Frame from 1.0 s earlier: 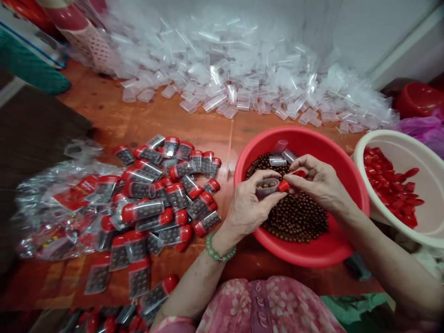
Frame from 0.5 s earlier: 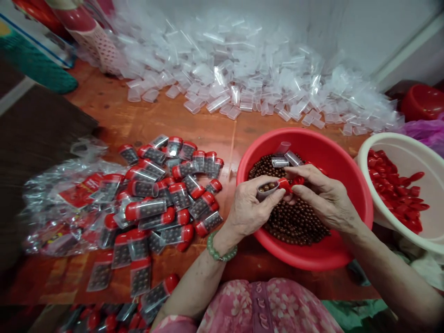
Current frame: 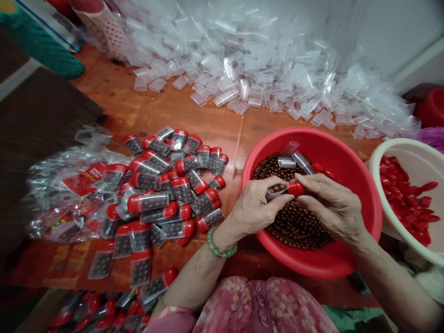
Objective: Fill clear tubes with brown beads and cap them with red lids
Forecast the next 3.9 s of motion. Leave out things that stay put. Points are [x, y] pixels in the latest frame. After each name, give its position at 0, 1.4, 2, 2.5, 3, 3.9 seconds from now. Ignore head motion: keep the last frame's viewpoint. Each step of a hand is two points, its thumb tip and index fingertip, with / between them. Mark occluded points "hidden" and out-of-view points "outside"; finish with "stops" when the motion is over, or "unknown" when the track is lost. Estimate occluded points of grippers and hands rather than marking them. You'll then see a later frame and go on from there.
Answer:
clear tube filled with brown beads: [277, 191] [273, 187] [278, 196] [280, 201] [250, 198] [184, 171]
red plastic lid: [296, 188] [278, 178] [282, 187] [281, 189] [253, 187] [187, 160]
left hand: [295, 197]/[291, 198] [309, 199]/[298, 200] [310, 206]/[303, 208] [271, 176]/[286, 181] [249, 176]/[266, 175] [267, 177]/[278, 163]
right hand: [296, 197]/[291, 176] [269, 212]/[275, 163] [274, 213]/[274, 178] [279, 207]/[282, 174] [286, 205]/[279, 171] [290, 170]/[286, 171]

